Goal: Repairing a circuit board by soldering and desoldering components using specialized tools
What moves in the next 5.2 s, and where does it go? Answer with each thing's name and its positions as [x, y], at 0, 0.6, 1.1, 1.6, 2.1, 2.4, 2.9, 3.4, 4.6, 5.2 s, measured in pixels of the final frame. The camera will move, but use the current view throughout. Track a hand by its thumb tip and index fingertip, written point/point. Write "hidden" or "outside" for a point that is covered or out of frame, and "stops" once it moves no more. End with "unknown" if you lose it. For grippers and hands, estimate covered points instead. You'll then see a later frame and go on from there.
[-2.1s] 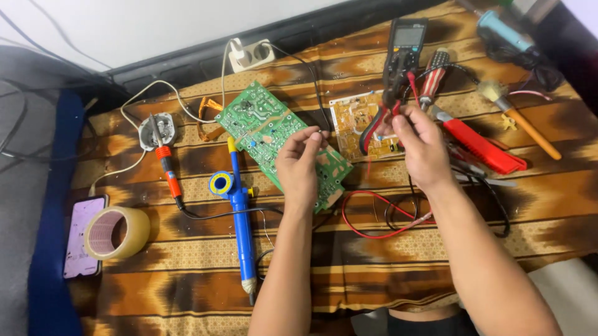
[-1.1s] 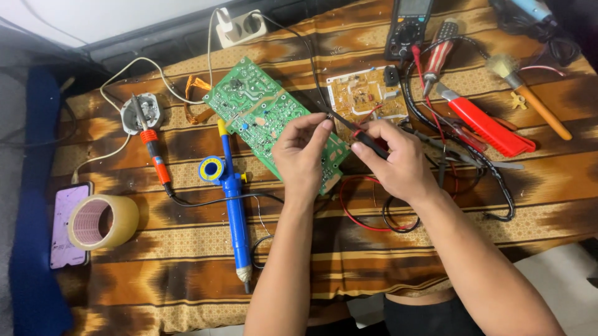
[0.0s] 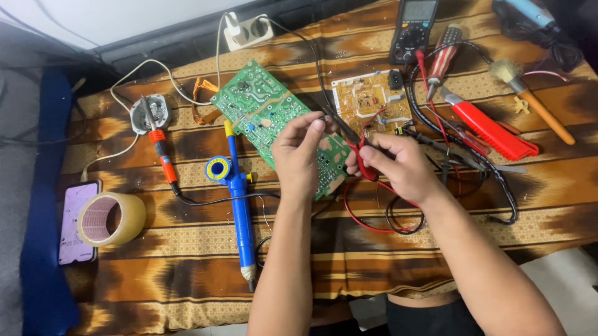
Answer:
red-handled needle-nose pliers: [359, 147] [366, 155] [367, 157] [364, 157] [362, 156] [361, 156] [359, 157] [357, 154] [353, 146] [351, 146]
right hand: [360, 148]/[360, 168] [377, 156]/[379, 177] [374, 159]/[382, 179] [373, 159]/[381, 180] [370, 157]/[377, 177] [368, 157]/[376, 178] [368, 156]/[375, 179] [363, 154]/[375, 177] [350, 151]/[361, 166] [349, 152]/[357, 167]

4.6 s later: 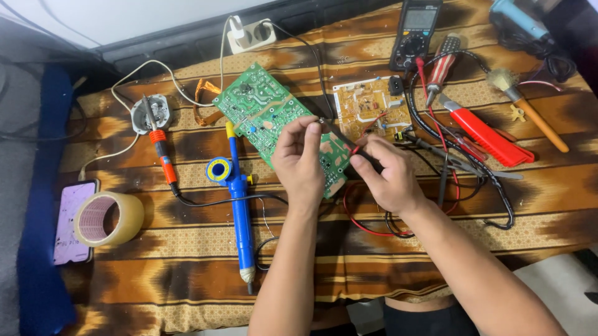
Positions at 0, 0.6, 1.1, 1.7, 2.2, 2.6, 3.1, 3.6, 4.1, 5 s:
red-handled needle-nose pliers: [355, 149] [353, 149] [353, 150] [357, 159] [358, 162] [359, 160] [364, 159] [357, 156] [353, 152] [353, 152]
tiny electronic component: [320, 120] [322, 120] [320, 120] [319, 131] [321, 132] [322, 129] [328, 131] [315, 123] stops
left hand: [315, 125]/[315, 118] [314, 126]/[312, 118] [312, 125]/[312, 116] [312, 131]/[313, 125] [314, 132]/[316, 126] [315, 131]/[316, 125] [323, 133]/[324, 126] [311, 123]/[316, 118] stops
right hand: [352, 154]/[362, 169] [351, 155]/[358, 170] [350, 153]/[356, 174] [361, 161]/[371, 185] [367, 160]/[376, 185] [368, 158]/[376, 183] [370, 158]/[384, 184] [363, 158]/[370, 182] [359, 153]/[362, 171] [359, 155]/[363, 172]

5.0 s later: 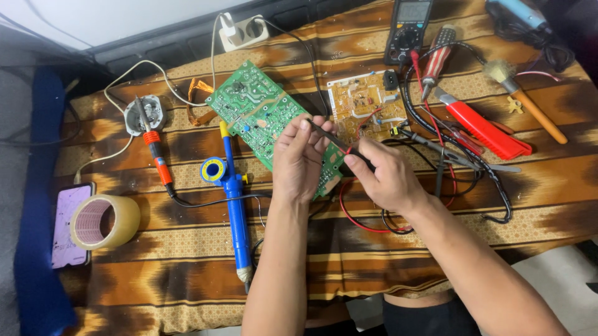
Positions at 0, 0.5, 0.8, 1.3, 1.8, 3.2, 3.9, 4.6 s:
red-handled needle-nose pliers: [347, 149] [339, 154] [346, 151] [341, 156] [336, 157] [345, 154] [407, 101] [374, 120]
tiny electronic component: [309, 120] [305, 120] [306, 121] [300, 119] [300, 119] [304, 120] [295, 117] [356, 141]
left hand: [306, 122]/[311, 116] [300, 121]/[306, 116] [302, 121]/[308, 117] [298, 122]/[304, 116] [299, 123]/[304, 115] [303, 122]/[308, 117] [291, 120]/[293, 110] [356, 145]/[344, 135]
right hand: [353, 152]/[358, 169] [342, 160]/[353, 172] [348, 156]/[354, 174] [341, 160]/[347, 180] [341, 154]/[347, 180] [352, 147]/[362, 173] [403, 115]/[406, 121] [359, 142]/[354, 136]

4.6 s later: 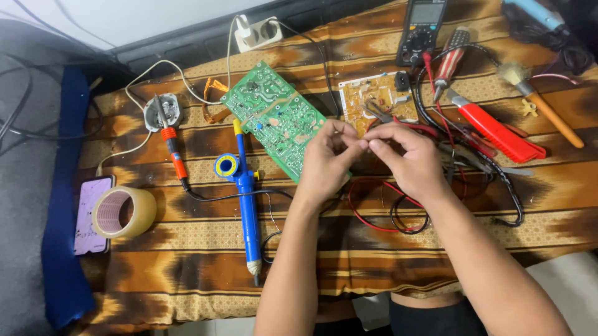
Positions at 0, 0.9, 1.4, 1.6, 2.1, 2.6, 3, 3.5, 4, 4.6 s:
orange soldering iron: [173, 147] [173, 147] [173, 147] [173, 147] [173, 147] [170, 144] [135, 149] [354, 155] [409, 121] [421, 153]
left hand: [365, 144]/[354, 134] [361, 143]/[355, 127] [292, 151]/[289, 142] [266, 152]/[262, 147] [223, 154]/[218, 153] [191, 158]/[187, 158] [163, 167]/[154, 171] [371, 191]/[363, 189] [284, 154]/[283, 151] [290, 163]/[290, 159]
right hand: [368, 141]/[364, 135] [370, 135]/[367, 130] [374, 128]/[372, 124] [371, 129]/[369, 125] [369, 132]/[365, 130] [368, 135]/[365, 134] [372, 133]/[367, 131] [345, 182]/[339, 156] [430, 121]/[409, 107] [445, 150]/[424, 144]

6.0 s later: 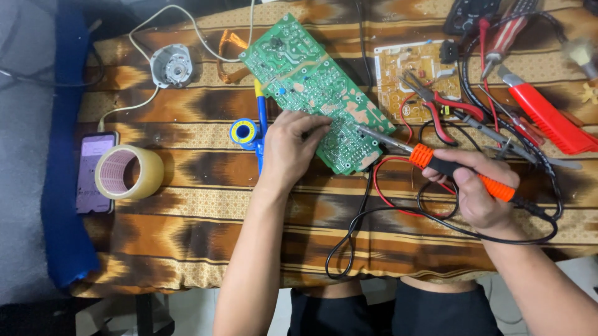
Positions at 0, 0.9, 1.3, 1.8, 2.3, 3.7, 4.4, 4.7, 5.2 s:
orange soldering iron: [444, 167] [446, 158] [446, 158] [446, 158] [447, 158] [451, 158] [456, 156] [427, 121] [395, 117]
left hand: [328, 129]/[330, 121] [340, 120]/[341, 115] [341, 120]/[341, 114] [340, 119]/[341, 116] [338, 120]/[341, 116] [335, 123]/[336, 118] [338, 122]/[338, 118] [352, 125]/[349, 118] [352, 122]/[349, 115]
right hand: [458, 169]/[439, 153] [462, 161]/[441, 146] [461, 163]/[440, 146] [460, 162]/[440, 144] [462, 162]/[439, 145] [466, 164]/[442, 144] [477, 172]/[449, 143] [398, 134]/[410, 109] [364, 128]/[389, 105]

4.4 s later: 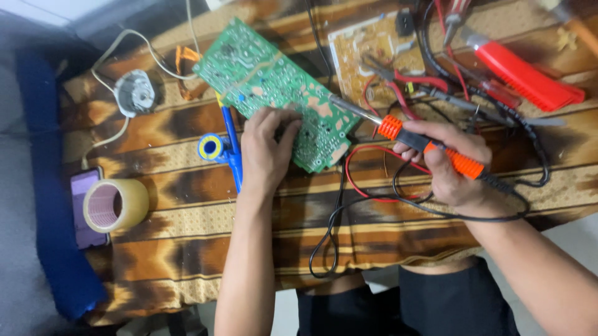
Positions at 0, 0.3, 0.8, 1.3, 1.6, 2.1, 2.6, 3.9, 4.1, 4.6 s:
orange soldering iron: [412, 140] [368, 111] [336, 113] [332, 119] [330, 119] [333, 113] [330, 114] [331, 108] [328, 106] [330, 104]
left hand: [298, 122]/[297, 118] [303, 125]/[299, 119] [301, 124]/[295, 116] [299, 123]/[296, 118] [299, 121]/[296, 116] [302, 122]/[299, 117] [303, 123]/[302, 119] [303, 126]/[304, 128] stops
right hand: [433, 154]/[409, 125] [345, 128]/[351, 101] [311, 129]/[327, 102] [310, 130]/[318, 108] [311, 130]/[318, 108] [315, 126]/[323, 102] [312, 127]/[320, 100] [316, 123]/[324, 93] [318, 119]/[320, 92] [316, 118]/[322, 91]

